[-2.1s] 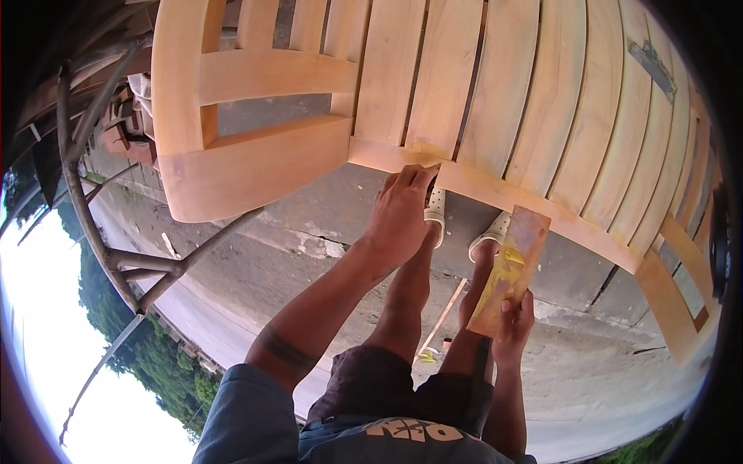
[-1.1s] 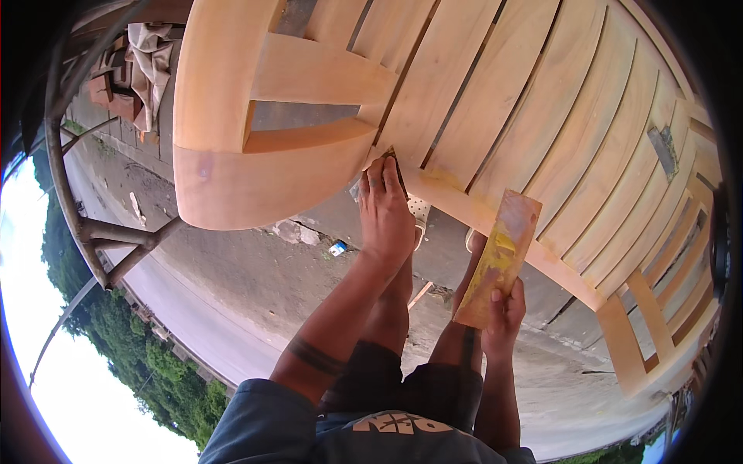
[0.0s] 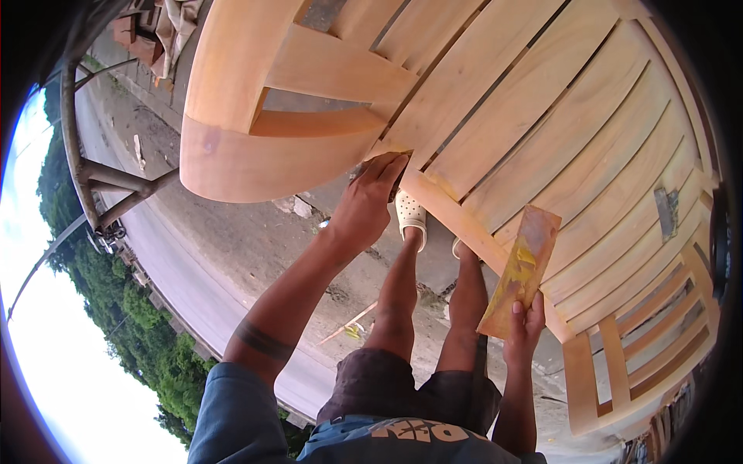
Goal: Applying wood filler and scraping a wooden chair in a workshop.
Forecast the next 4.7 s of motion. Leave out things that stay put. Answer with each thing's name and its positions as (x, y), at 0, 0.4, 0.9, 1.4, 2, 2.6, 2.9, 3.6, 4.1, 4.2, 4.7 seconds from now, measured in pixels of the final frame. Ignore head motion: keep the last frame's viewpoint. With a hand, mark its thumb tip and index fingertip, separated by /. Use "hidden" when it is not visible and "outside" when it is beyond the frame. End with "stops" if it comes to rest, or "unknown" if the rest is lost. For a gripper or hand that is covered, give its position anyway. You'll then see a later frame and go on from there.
flat metal scraper blade: (385, 168) (383, 184) (382, 170) (372, 166) (399, 189) (400, 181) (377, 159) (371, 154) (378, 181) (385, 198) (409, 184)
rectangular palette board with yellow filler: (521, 274) (517, 275) (522, 282) (517, 280) (524, 283) (513, 285) stops
left hand: (382, 197)/(409, 166) (378, 202)/(400, 172) (395, 201)/(407, 167) (373, 188)/(385, 149) (391, 206)/(417, 174) (394, 203)/(411, 167) (376, 179)/(381, 139) (371, 179)/(385, 140) (400, 204)/(411, 175) (398, 219)/(418, 192) (396, 205)/(420, 170)
right hand: (517, 301)/(522, 280) (514, 304)/(518, 284) (518, 309)/(522, 290) (514, 308)/(518, 287) (521, 310)/(524, 291) (510, 311)/(513, 292) stops

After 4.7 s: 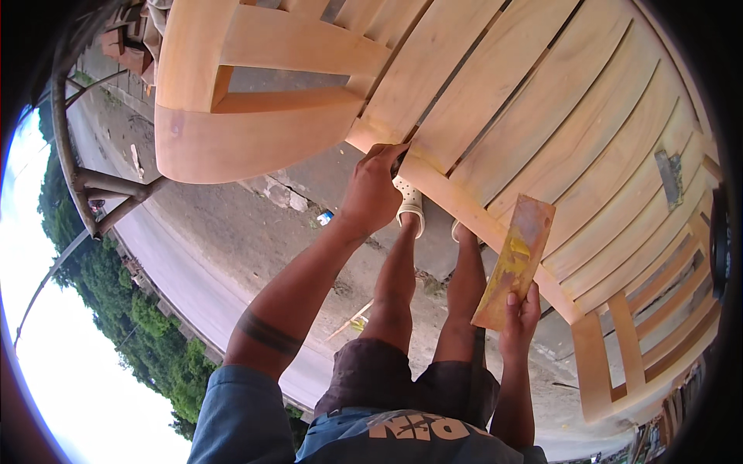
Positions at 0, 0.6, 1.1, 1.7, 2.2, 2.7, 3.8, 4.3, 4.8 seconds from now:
flat metal scraper blade: (395, 161) (404, 228) (367, 228) (409, 232) (394, 244) (379, 235) (391, 245) (374, 249) (365, 236)
rectangular palette board with yellow filler: (515, 262) (504, 232) (475, 209) (440, 216) (427, 218) (448, 209) (453, 214) (458, 215) (443, 204)
left hand: (383, 183)/(405, 147) (393, 258)/(406, 205) (357, 247)/(375, 206) (381, 243)/(420, 221) (367, 250)/(406, 236) (349, 246)/(399, 220) (358, 260)/(407, 234) (356, 274)/(390, 224) (358, 261)/(393, 218)
right hand: (514, 293)/(517, 271) (505, 264)/(504, 244) (476, 253)/(482, 227) (452, 259)/(458, 234) (439, 260)/(449, 233) (455, 249)/(456, 225) (462, 257)/(466, 231) (461, 254)/(477, 228) (445, 242)/(449, 217)

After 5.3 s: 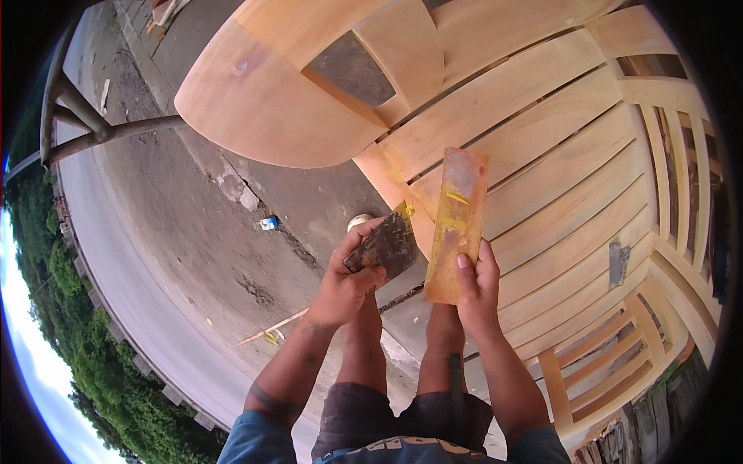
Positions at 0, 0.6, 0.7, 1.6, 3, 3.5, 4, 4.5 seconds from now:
flat metal scraper blade: (385, 245) (357, 174) (357, 172) (357, 177) (398, 275) (357, 164) (348, 159) (344, 167)
rectangular palette board with yellow filler: (457, 226) (514, 207) (523, 207) (539, 219) (491, 239) (502, 274) stops
left hand: (382, 274)/(387, 227) (385, 195)/(382, 159) (385, 191)/(381, 155) (372, 193)/(377, 154) (389, 304)/(421, 294) (342, 196)/(359, 155) (342, 191)/(358, 150) (332, 195)/(355, 157)
right hand: (462, 254)/(459, 239) (518, 232)/(513, 221) (526, 232)/(523, 219) (541, 242)/(538, 231) (492, 271)/(484, 255) (502, 300)/(498, 286) stops

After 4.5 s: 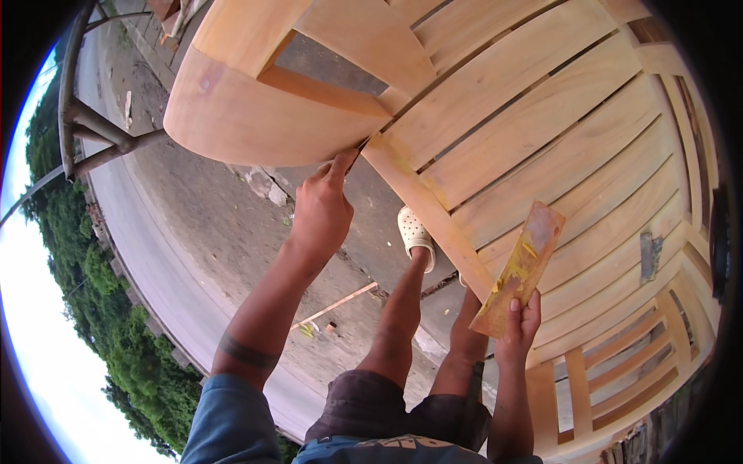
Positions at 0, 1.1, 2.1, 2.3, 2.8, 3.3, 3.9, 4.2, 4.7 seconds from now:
flat metal scraper blade: (347, 160) (372, 178) (397, 291) (381, 297) (417, 348) (433, 427) (453, 436) (453, 435) (460, 437)
rectangular palette board with yellow filler: (520, 270) (513, 271) (504, 294) (471, 297) (484, 350) (456, 413) (465, 426) (468, 424) (483, 434)
left hand: (338, 189)/(356, 149) (350, 197)/(376, 163) (388, 297)/(402, 275) (367, 300)/(381, 275) (408, 361)/(429, 329) (421, 430)/(446, 427) (438, 432)/(456, 443) (438, 433)/(456, 441) (451, 435)/(468, 439)
right hand: (518, 298)/(515, 285) (511, 299)/(509, 287) (499, 320)/(499, 303) (465, 327)/(468, 309) (463, 374)/(473, 360) (439, 422)/(449, 411) (447, 435)/(453, 427) (449, 433)/(453, 427) (464, 443)/(470, 436)

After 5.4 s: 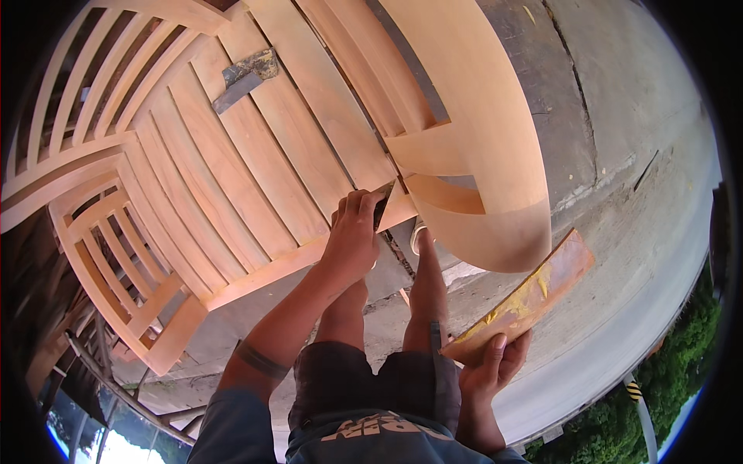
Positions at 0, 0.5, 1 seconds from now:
flat metal scraper blade: (378, 205) (366, 206) (385, 187)
rectangular palette board with yellow filler: (522, 303) (554, 278) (550, 284)
left hand: (365, 229)/(380, 196) (355, 224)/(371, 194) (374, 214)/(385, 181)
right hand: (502, 339)/(518, 308) (540, 318)/(549, 287) (541, 318)/(536, 296)

